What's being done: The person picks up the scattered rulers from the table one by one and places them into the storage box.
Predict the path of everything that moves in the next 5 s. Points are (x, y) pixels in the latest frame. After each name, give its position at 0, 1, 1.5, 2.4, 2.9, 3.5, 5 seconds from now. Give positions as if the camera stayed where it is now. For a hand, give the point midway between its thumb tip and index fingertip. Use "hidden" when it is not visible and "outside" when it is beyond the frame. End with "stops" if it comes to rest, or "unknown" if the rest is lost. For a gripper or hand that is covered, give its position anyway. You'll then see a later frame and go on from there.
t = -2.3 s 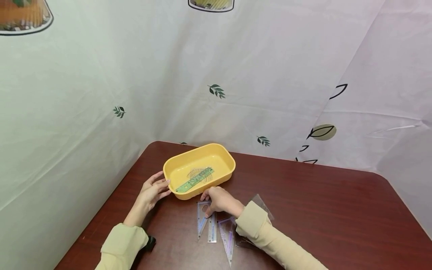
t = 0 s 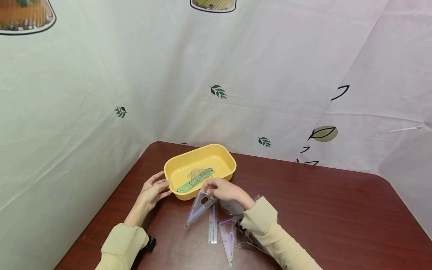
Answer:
blue transparent triangle ruler: (201, 205) (202, 173) (201, 174) (199, 178) stops
right hand: (201, 195) (205, 165) (203, 167) (204, 171) (205, 168) (208, 163) (224, 209)

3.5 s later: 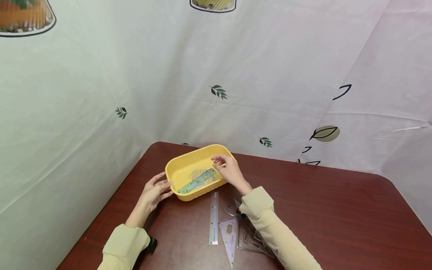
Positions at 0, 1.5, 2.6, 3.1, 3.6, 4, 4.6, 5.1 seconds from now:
purple transparent triangle ruler: (229, 238) (229, 238) (229, 237) (229, 238) (229, 239) (226, 236) (220, 217) (214, 198)
right hand: (209, 163) (224, 210) (225, 237) (227, 235) (227, 228) (229, 228) (221, 209) (216, 191)

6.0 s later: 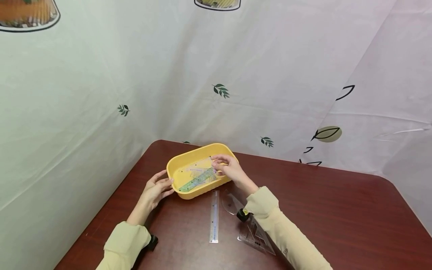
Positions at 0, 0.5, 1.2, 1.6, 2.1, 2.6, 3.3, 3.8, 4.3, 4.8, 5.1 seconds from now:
purple transparent triangle ruler: (205, 170) (202, 173) (202, 176) stops
right hand: (207, 163) (203, 164) (204, 170) (206, 172) (205, 171) (211, 169) (225, 189) (236, 211) (242, 224) (245, 228) (246, 228)

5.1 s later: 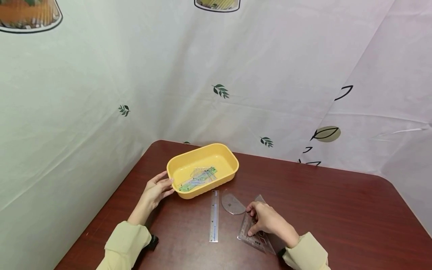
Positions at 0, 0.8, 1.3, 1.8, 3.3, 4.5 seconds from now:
clear triangle ruler with black markings: (259, 229) (259, 228) (259, 229) (259, 231) (224, 185) (211, 172)
right hand: (245, 228) (254, 230) (254, 230) (252, 226) (224, 170) (213, 162)

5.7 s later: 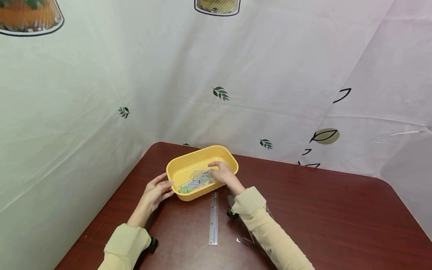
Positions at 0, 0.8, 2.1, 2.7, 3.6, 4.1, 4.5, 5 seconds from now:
right hand: (205, 169) (215, 166) (227, 198) (226, 205) (225, 208) stops

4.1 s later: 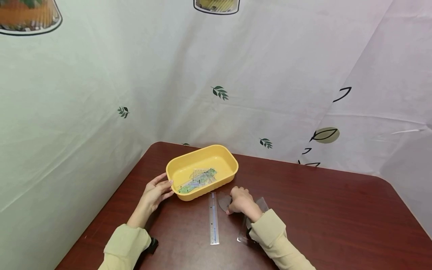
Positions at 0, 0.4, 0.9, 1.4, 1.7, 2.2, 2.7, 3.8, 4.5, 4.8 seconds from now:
clear semicircular protractor: (227, 203) (229, 204) (229, 204) (231, 205) (231, 205) (231, 205) (232, 204) (231, 201) (225, 191) (219, 178)
right hand: (227, 209) (228, 210) (226, 208) (224, 206) (224, 207) (224, 207) (225, 207) (223, 193) (215, 185) (214, 171)

